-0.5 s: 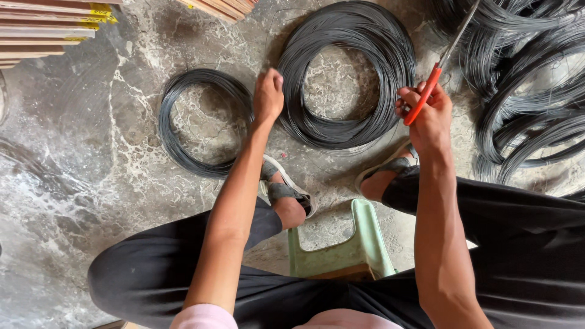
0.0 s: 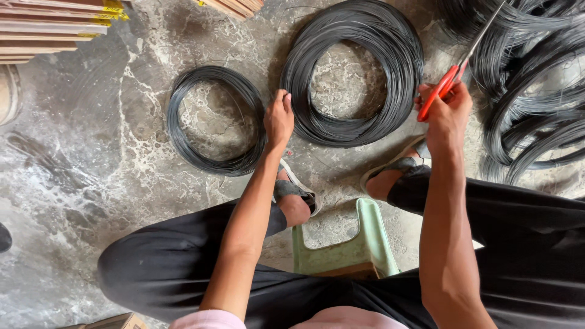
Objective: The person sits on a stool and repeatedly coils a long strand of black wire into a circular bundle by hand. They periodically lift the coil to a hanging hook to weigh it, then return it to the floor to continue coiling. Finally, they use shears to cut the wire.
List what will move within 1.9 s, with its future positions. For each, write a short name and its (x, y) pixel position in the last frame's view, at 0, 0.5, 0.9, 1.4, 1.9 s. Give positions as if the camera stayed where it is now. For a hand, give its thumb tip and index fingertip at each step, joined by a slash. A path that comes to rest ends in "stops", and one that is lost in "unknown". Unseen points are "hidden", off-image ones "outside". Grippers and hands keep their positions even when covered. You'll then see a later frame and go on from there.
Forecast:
red-handled shears: (459, 69) (482, 73) (492, 81) (474, 72) (458, 76)
left hand: (288, 97)/(288, 96) (280, 96)/(282, 99) (280, 94)/(280, 97) (276, 92)/(280, 89) (283, 93)/(282, 93)
right hand: (424, 86)/(439, 86) (438, 89)/(455, 90) (444, 99)/(463, 94) (433, 92)/(451, 90) (422, 93)/(441, 90)

